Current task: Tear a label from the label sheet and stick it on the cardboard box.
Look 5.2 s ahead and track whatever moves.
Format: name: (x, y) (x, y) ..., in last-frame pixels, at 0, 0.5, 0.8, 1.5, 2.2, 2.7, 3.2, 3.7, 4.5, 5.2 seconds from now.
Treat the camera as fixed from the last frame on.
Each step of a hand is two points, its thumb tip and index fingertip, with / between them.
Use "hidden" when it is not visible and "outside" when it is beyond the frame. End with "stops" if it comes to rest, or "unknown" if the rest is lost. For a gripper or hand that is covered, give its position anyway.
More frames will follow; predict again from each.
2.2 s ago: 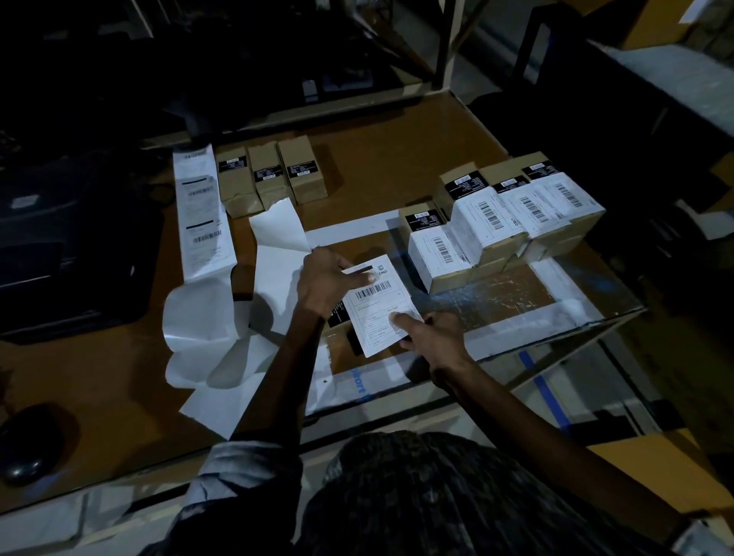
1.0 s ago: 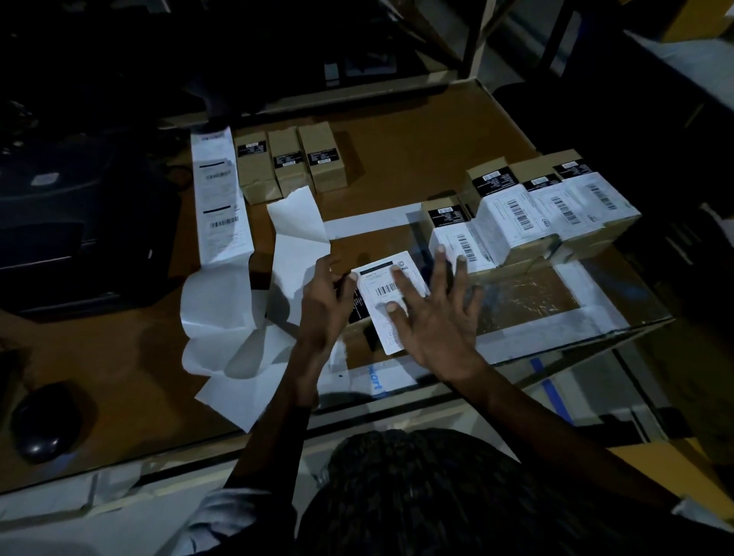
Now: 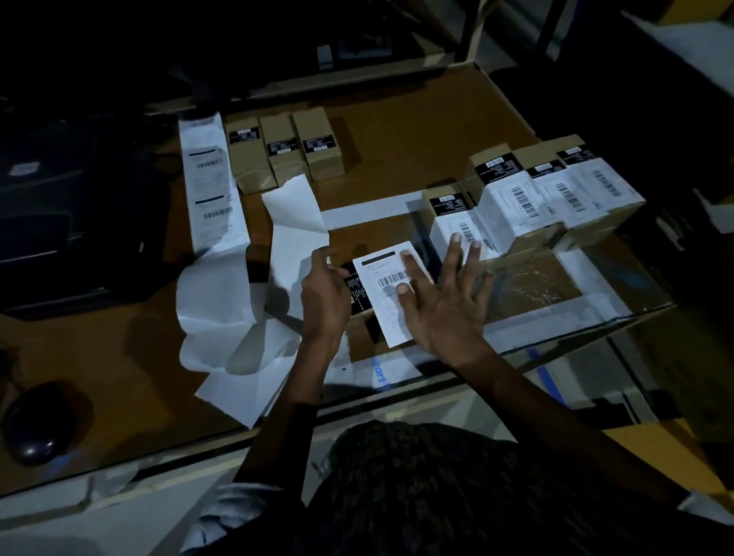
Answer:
white shipping label: (393, 292) (393, 291) (392, 278) (387, 276) (392, 289) (403, 296) (404, 300) stops
left hand: (341, 271)/(332, 249) (340, 271)/(332, 249) (340, 270)/(334, 250) (340, 266)/(335, 251) (340, 269)/(334, 250) (372, 262)/(370, 255) (377, 259)/(376, 261) (365, 265)/(361, 270) (357, 263)/(357, 269) (360, 263)/(359, 267)
right hand: (400, 282)/(413, 246) (400, 282)/(416, 245) (375, 298)/(382, 260) (357, 309)/(365, 267) (398, 286)/(402, 249) (419, 264)/(407, 242) (390, 263)/(379, 254) (395, 251)/(393, 251) (388, 266)/(374, 267) (390, 267)/(378, 268)

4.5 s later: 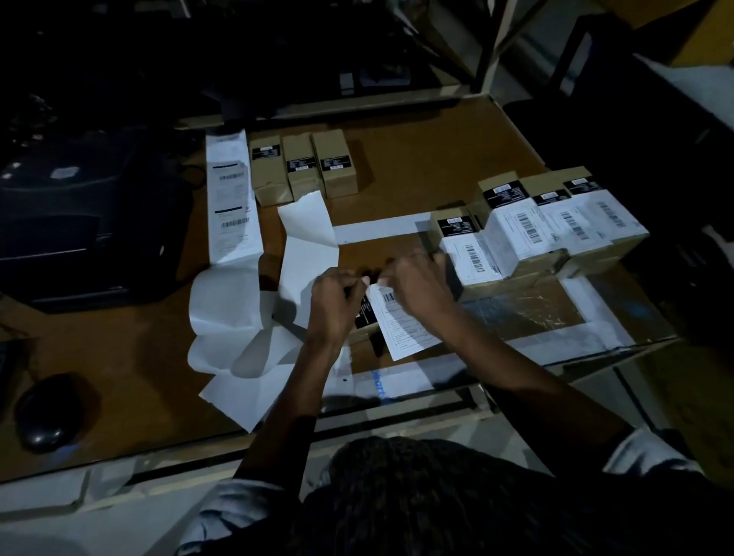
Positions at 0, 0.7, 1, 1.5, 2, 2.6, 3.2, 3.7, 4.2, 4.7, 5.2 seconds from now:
small cardboard box: (381, 308) (381, 308) (379, 307) (380, 305) (387, 308) (383, 314) (377, 286) stops
white shipping label: (401, 322) (406, 322) (408, 318) (410, 316) (411, 315) (405, 310) (391, 253) (392, 252) (387, 253) (385, 265) (384, 269)
left hand: (363, 277)/(363, 283) (366, 278)/(365, 281) (365, 278)/(364, 280) (362, 271)/(360, 287) (373, 301)/(375, 289) (354, 332)/(366, 303) (376, 296)/(374, 240) (380, 297)/(385, 241) (383, 296)/(383, 262) (381, 296)/(382, 270) (383, 293)/(380, 275)
right hand: (393, 282)/(380, 283) (395, 283)/(383, 283) (405, 280)/(392, 276) (412, 271)/(412, 271) (455, 317)/(432, 284) (443, 318)/(426, 282) (416, 276)/(418, 261) (408, 279)/(401, 226) (404, 292)/(394, 256) (402, 298)/(392, 263) (400, 297)/(397, 272)

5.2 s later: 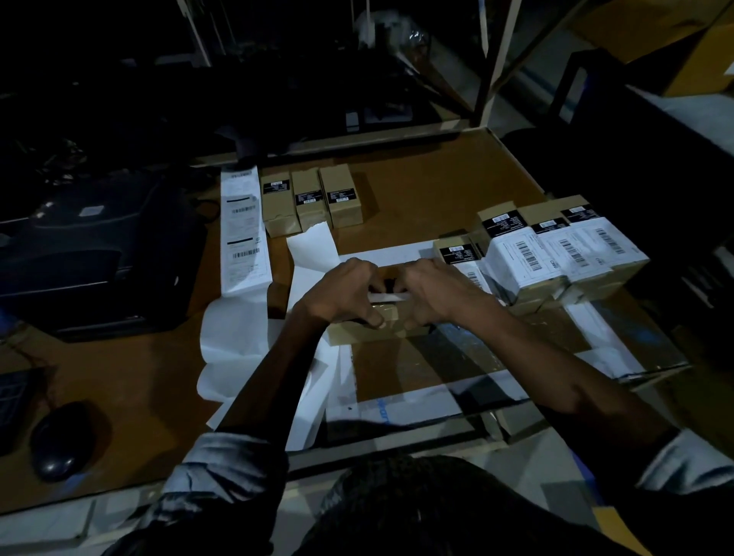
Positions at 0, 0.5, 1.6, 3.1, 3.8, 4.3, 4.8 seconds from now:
left hand: (387, 321)/(384, 303) (396, 317)/(384, 292) (382, 309)/(370, 313) (369, 310)/(356, 296) stops
right hand: (404, 325)/(401, 300) (396, 330)/(397, 298) (414, 334)/(404, 312) (405, 313)/(413, 284) (395, 329)/(403, 295) (402, 325)/(410, 293) (406, 297)/(416, 269)

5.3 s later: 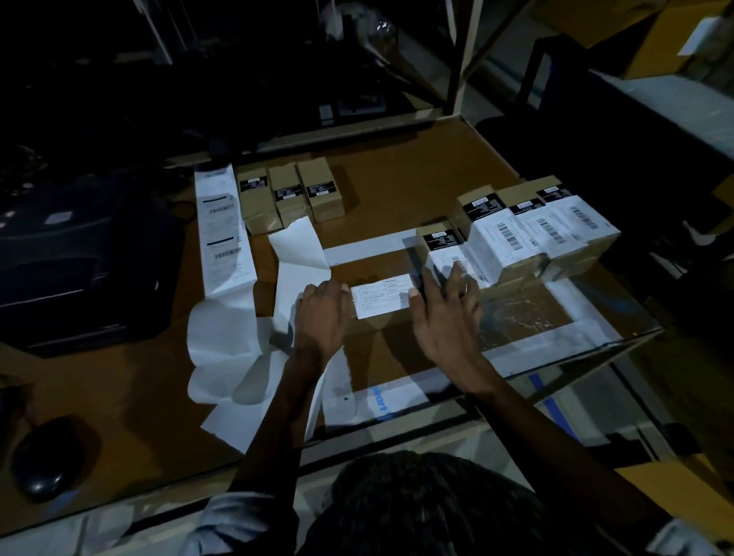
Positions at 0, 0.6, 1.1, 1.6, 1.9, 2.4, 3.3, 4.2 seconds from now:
small cardboard box: (369, 304) (372, 306) (373, 306) (372, 304) (373, 305) (375, 305) (397, 287) (451, 247)
white shipping label: (383, 296) (384, 292) (384, 294) (383, 293) (385, 296) (385, 297) (412, 292) (459, 254)
left hand: (352, 295)/(342, 294) (392, 303)/(380, 283) (378, 313)/(366, 270) (386, 308)/(356, 261) (366, 323)/(356, 262) (365, 323)/(353, 261) (376, 288)/(356, 249) (450, 240)/(422, 220)
right hand: (414, 289)/(425, 266) (407, 306)/(403, 285) (417, 308)/(409, 290) (401, 309)/(405, 295) (426, 306)/(408, 292) (432, 303)/(408, 287) (420, 304)/(454, 265) (451, 278)/(470, 273)

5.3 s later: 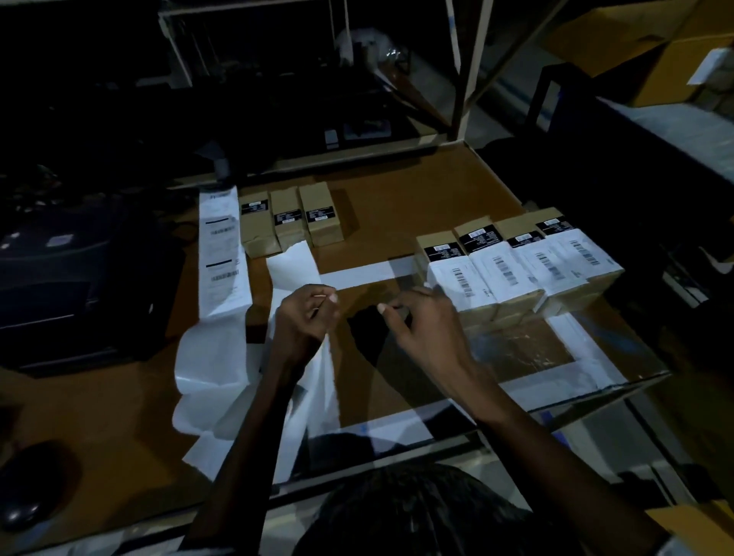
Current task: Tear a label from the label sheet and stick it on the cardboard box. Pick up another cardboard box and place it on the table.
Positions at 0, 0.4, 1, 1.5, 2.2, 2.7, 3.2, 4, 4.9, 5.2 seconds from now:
small cardboard box: (320, 213) (320, 213) (314, 204) (313, 200) (314, 279) (304, 324) (318, 341) (258, 335) stops
long label sheet strip: (224, 275) (224, 275) (224, 275) (224, 275) (224, 275) (224, 275) (224, 275) (224, 275) (192, 242) (194, 242)
left hand: (331, 298)/(334, 295) (312, 316)/(309, 309) (312, 277)/(310, 273) (308, 274)/(313, 272) (340, 312)/(318, 264) (313, 363)/(293, 310) (296, 359)/(287, 323) (216, 312)/(212, 306) (193, 276)/(194, 272) (181, 268)/(180, 246)
right hand: (386, 305)/(389, 309) (341, 310)/(346, 303) (311, 231)/(332, 214) (313, 229)/(339, 188) (322, 259)/(341, 274) (365, 284)/(377, 288) (358, 329)/(367, 309) (273, 307)/(272, 306) (167, 219)/(162, 211) (182, 267)/(170, 241)

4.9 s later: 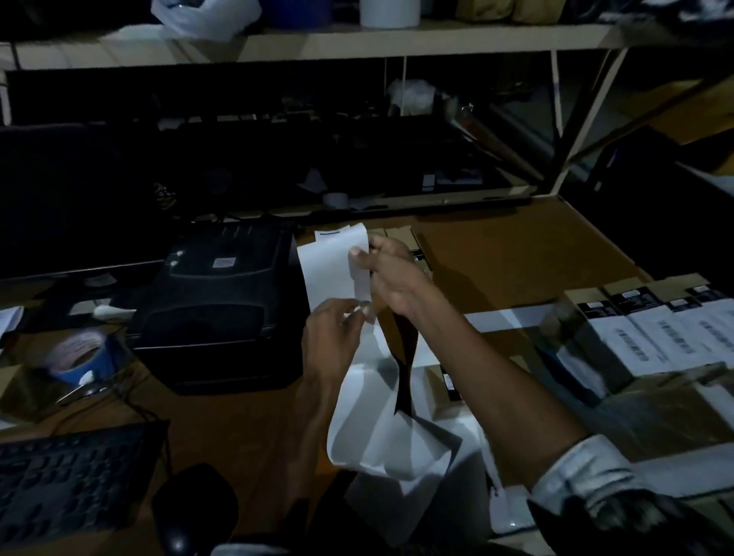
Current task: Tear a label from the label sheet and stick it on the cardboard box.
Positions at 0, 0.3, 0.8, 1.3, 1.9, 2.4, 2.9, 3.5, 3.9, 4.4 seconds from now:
long label sheet strip: (338, 275) (349, 276) (356, 333) (355, 325) (352, 328) (354, 316) (340, 368) (341, 328) (326, 276) (326, 276)
white shipping label: hidden hidden (362, 351) (359, 349) (356, 351) (361, 363) (333, 297) (328, 256) (398, 293) (452, 295)
left hand: (359, 311)/(357, 306) (349, 302)/(352, 280) (321, 360)/(322, 349) (380, 381)/(379, 367) (378, 371)/(379, 379) (345, 323)/(341, 334) (295, 256)/(293, 270) (298, 245)/(299, 256) (368, 290)/(368, 294) (483, 345)/(480, 331)
right hand: (350, 254)/(344, 246) (373, 304)/(368, 279) (381, 383)/(376, 370) (375, 389)/(373, 386) (371, 390)/(380, 395) (378, 394)/(381, 360) (376, 406)/(370, 350) (372, 341)/(378, 332) (423, 290)/(381, 305) (492, 327)/(477, 328)

